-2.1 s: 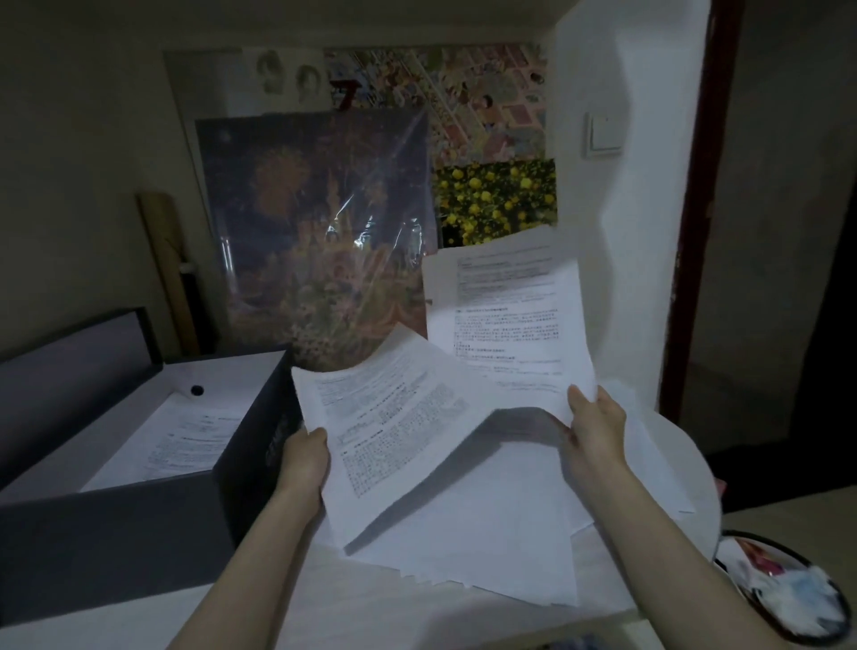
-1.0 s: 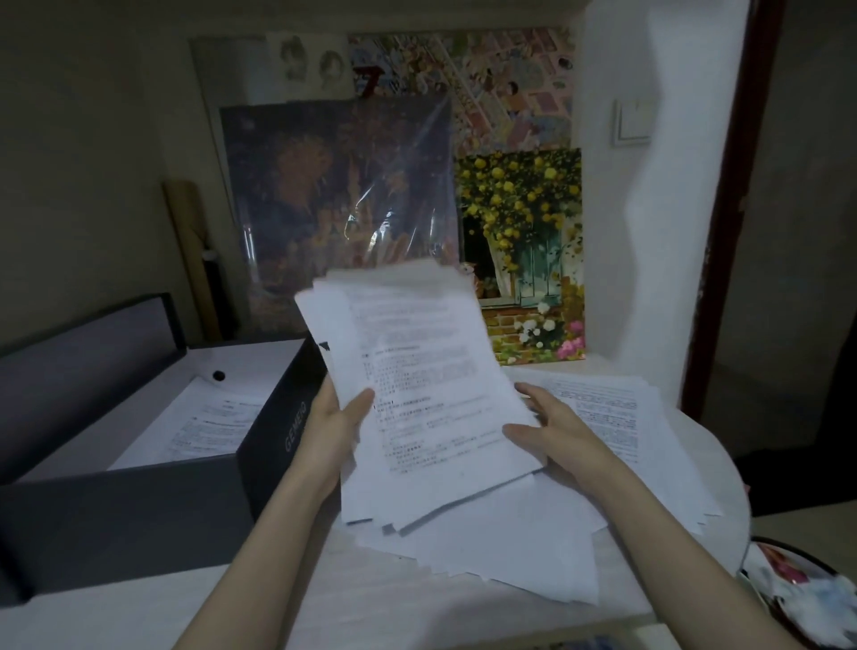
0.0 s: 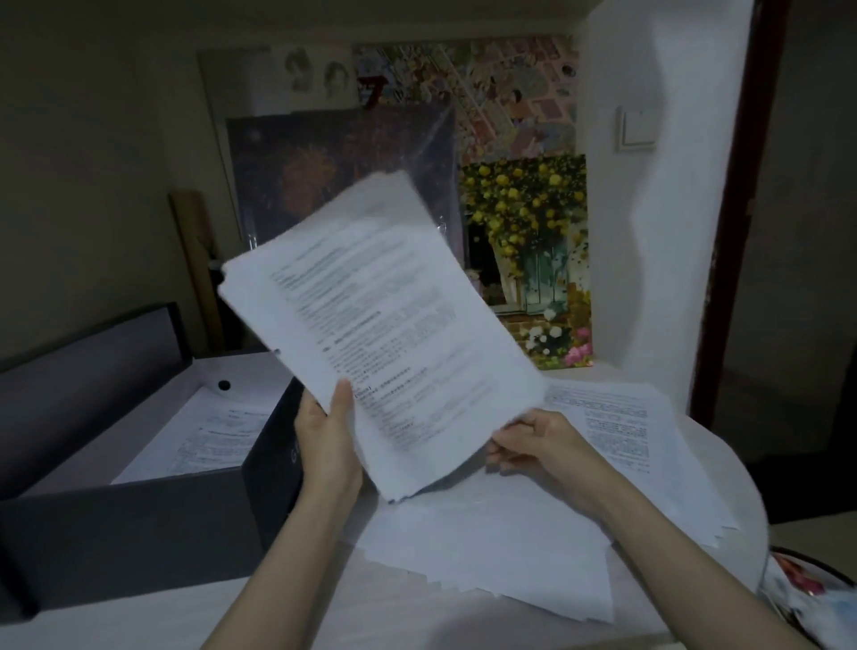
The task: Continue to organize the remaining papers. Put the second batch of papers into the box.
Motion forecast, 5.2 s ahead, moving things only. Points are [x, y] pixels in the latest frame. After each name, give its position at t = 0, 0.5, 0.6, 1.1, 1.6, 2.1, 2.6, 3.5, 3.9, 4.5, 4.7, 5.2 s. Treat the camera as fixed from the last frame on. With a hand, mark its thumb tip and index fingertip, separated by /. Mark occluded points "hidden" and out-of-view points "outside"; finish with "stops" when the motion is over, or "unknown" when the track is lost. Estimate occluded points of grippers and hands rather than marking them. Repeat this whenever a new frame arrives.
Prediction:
stack of printed white papers: [382, 335] [420, 433] [422, 436] [443, 433] [468, 450] [455, 379] [464, 388] [446, 352] [327, 310] [182, 276] [190, 262] [225, 332]
left hand: [349, 381]/[344, 356] [410, 444]/[414, 429] [411, 446]/[416, 427] [417, 437]/[427, 430] [369, 459]/[370, 456] [353, 352]/[339, 346] [355, 367]/[361, 361] [332, 295]/[346, 303] [213, 287]/[152, 297] [43, 291]/[14, 276] [44, 249]/[7, 230] [153, 353]/[125, 352]
right hand: [492, 439]/[488, 431] [506, 450]/[505, 447] [511, 437]/[515, 451] [529, 441]/[525, 417] [555, 436]/[567, 432] [548, 339]/[558, 322] [536, 374]/[534, 353] [513, 309]/[521, 322] [418, 301]/[414, 311] [293, 262]/[293, 267] [293, 267]/[286, 276] [294, 353]/[286, 356]

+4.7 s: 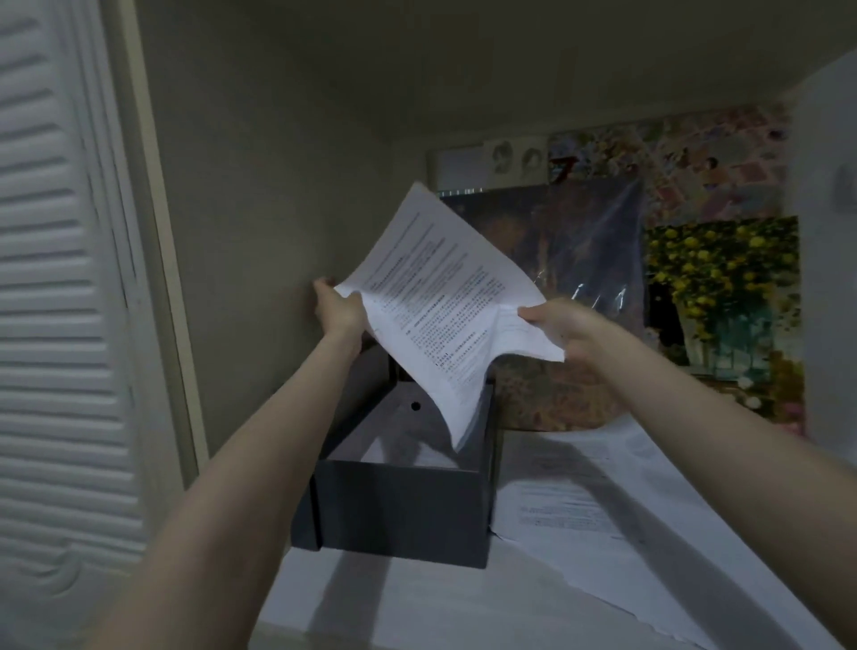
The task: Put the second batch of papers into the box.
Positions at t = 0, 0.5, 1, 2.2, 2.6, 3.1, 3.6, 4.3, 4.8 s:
stack of printed white papers: [445, 308] [453, 362] [420, 428] [421, 444] stops
stack of printed white papers: [603, 529] [603, 529] [603, 529] [603, 529] [620, 519] [612, 502] [658, 456] [662, 437] [687, 490]
left hand: [356, 294]/[335, 280] [402, 371]/[377, 368] [359, 418]/[359, 416] [585, 461]/[588, 448] [675, 570]/[631, 531] [594, 496]/[618, 484] [629, 471]/[636, 479] [628, 472]/[617, 455] [571, 473]/[577, 472]
right hand: [515, 316]/[507, 323] [501, 386]/[491, 387] [478, 434]/[477, 416] [696, 468]/[678, 452] [707, 492]/[694, 487] [725, 492]/[713, 479] [747, 459]/[734, 462] [742, 470]/[742, 451] [802, 443]/[739, 456]

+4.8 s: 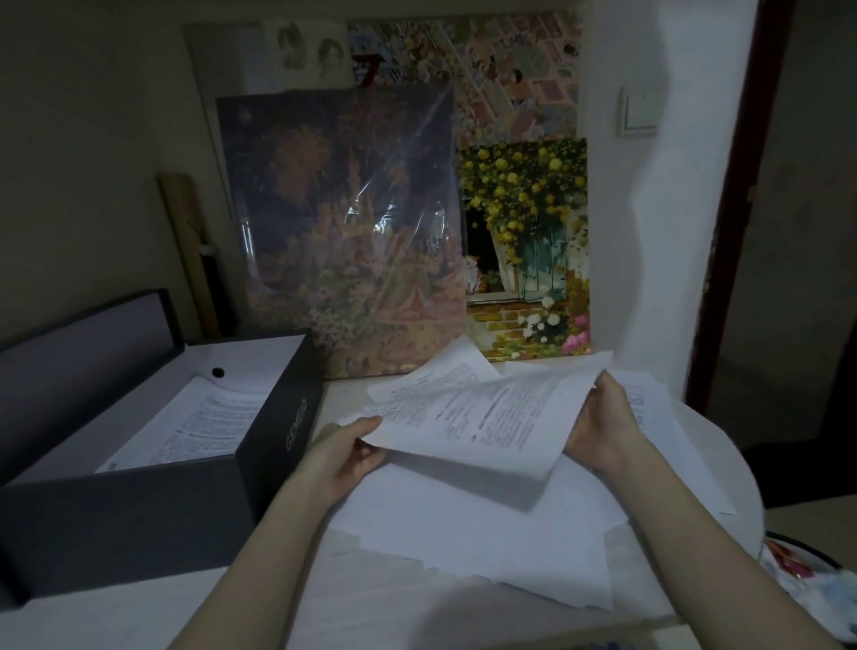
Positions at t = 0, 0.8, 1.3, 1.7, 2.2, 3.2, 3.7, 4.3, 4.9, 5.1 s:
stack of printed white papers: [485, 418] [539, 355] [550, 351] [548, 353] [514, 374] [436, 367] [460, 407] [467, 395] [417, 359] [429, 359]
left hand: [383, 421]/[391, 419] [457, 500]/[459, 451] [503, 548]/[514, 511] [510, 525]/[507, 515] [410, 421]/[405, 453] [350, 403]/[361, 389] [379, 402]/[380, 398] [456, 459]/[444, 394] [358, 376]/[373, 365] [364, 387]/[375, 376]
right hand: [579, 353]/[534, 373] [612, 373]/[590, 369] [608, 392]/[589, 384] [605, 395]/[586, 390] [597, 380]/[578, 363] [551, 389]/[538, 377] [519, 419]/[512, 394] [509, 426]/[506, 408] [524, 399]/[512, 388] [530, 390]/[520, 380]

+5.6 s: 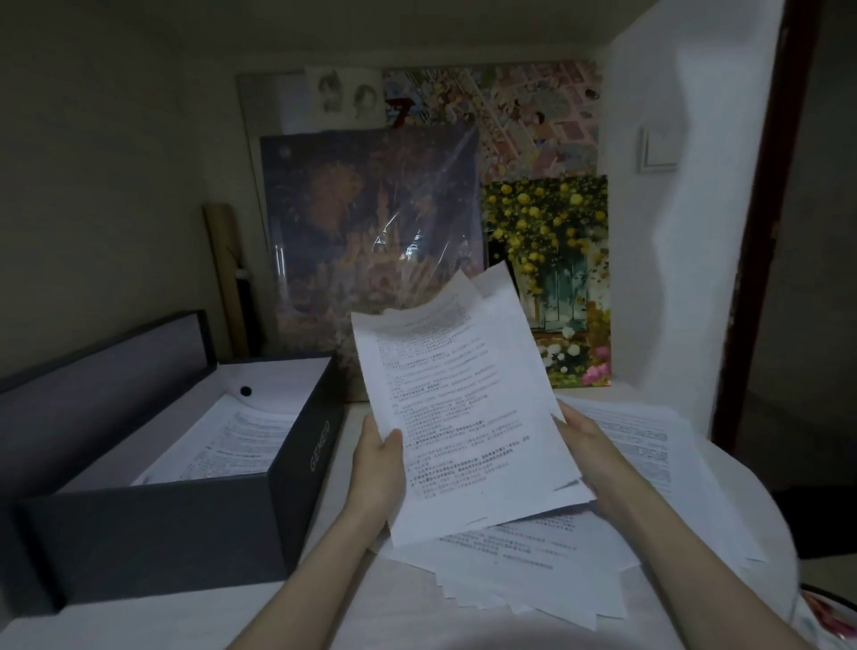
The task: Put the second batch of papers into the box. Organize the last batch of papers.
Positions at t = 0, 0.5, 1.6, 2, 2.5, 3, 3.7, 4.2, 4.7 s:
stack of printed white papers: [466, 409] [465, 369] [243, 322] [226, 409] [243, 435] [244, 437] [222, 442] stops
stack of printed white papers: [516, 552] [516, 552] [516, 552] [516, 552] [516, 552] [516, 552] [516, 552] [515, 506] [491, 464]
left hand: [401, 434]/[404, 406] [390, 396]/[363, 353] [161, 343]/[188, 341] [142, 408]/[148, 428] [186, 437]/[196, 420] [180, 466]/[181, 433] [405, 423]/[420, 423] [440, 474]/[435, 478] [413, 445]/[423, 456]
right hand: [537, 407]/[520, 396] [529, 405]/[521, 378] [317, 352]/[330, 304] [290, 408]/[290, 398] [310, 405]/[309, 394] [422, 435]/[406, 411] [558, 462]/[548, 433] [568, 467]/[564, 440] [579, 451]/[592, 429]

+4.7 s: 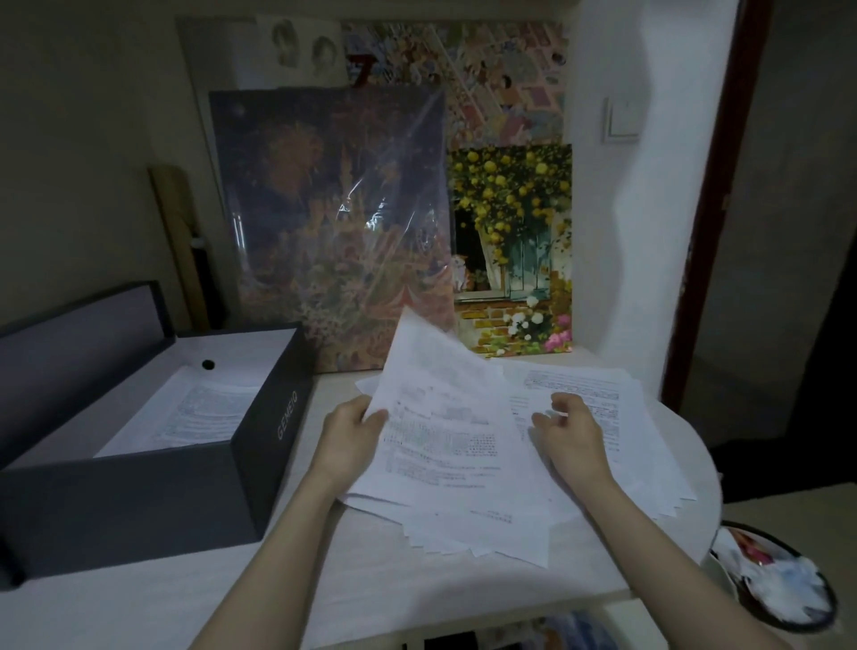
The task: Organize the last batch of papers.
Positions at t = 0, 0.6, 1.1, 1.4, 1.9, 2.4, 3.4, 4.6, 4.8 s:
stack of printed white papers: [449, 422] [512, 359] [482, 378] [438, 366] [445, 377] [432, 364] [335, 363] [427, 412] [423, 426]
left hand: [380, 412]/[390, 422] [394, 431]/[385, 447] [352, 399]/[355, 411] [310, 403]/[328, 404] [357, 392]/[366, 405] [364, 382]/[372, 369] [329, 401]/[334, 395] [368, 419]/[386, 421] [361, 408]/[391, 414]
right hand: [538, 412]/[550, 392] [561, 406]/[550, 391] [585, 400]/[570, 386] [600, 394]/[588, 373] [530, 405]/[513, 393] [512, 425]/[495, 410] [507, 467]/[491, 424] [519, 434]/[485, 406] [477, 465]/[446, 445]

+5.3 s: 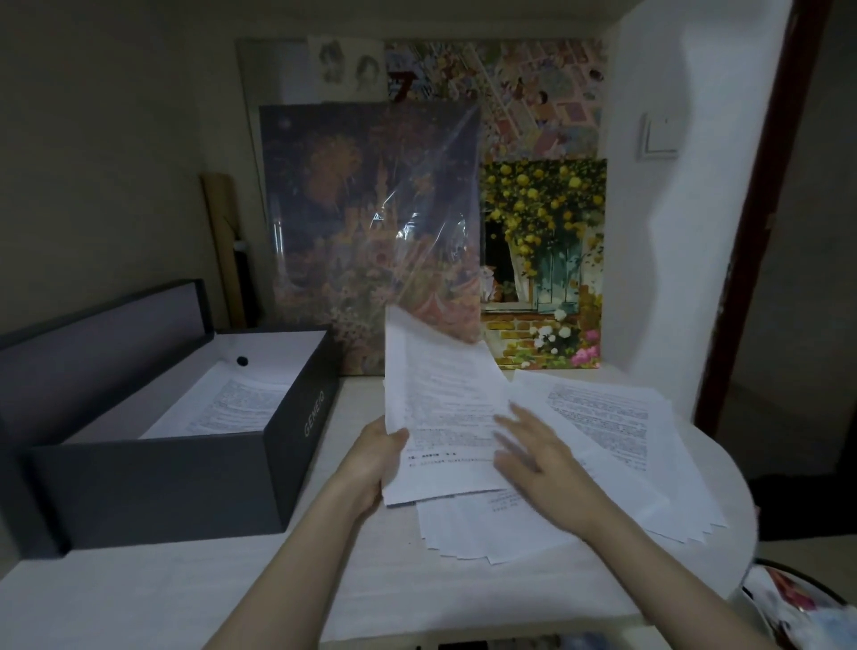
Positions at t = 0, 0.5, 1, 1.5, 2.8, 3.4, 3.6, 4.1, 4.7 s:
stack of printed white papers: [446, 415] [454, 347] [462, 348] [458, 348] [207, 389] [229, 403] stops
left hand: [412, 433]/[422, 419] [390, 380]/[380, 363] [407, 387]/[416, 375] [407, 400]/[422, 391] [141, 392]/[155, 401] [257, 341]/[278, 331] [377, 359]/[381, 365] [411, 424]/[414, 414] [426, 429]/[427, 413]
right hand: [493, 453]/[489, 413] [530, 424]/[522, 399] [525, 436]/[519, 398] [525, 436]/[516, 404] [285, 379]/[280, 391] [463, 376]/[456, 350] [526, 409]/[531, 382] [545, 429]/[552, 402] [546, 432]/[551, 411]

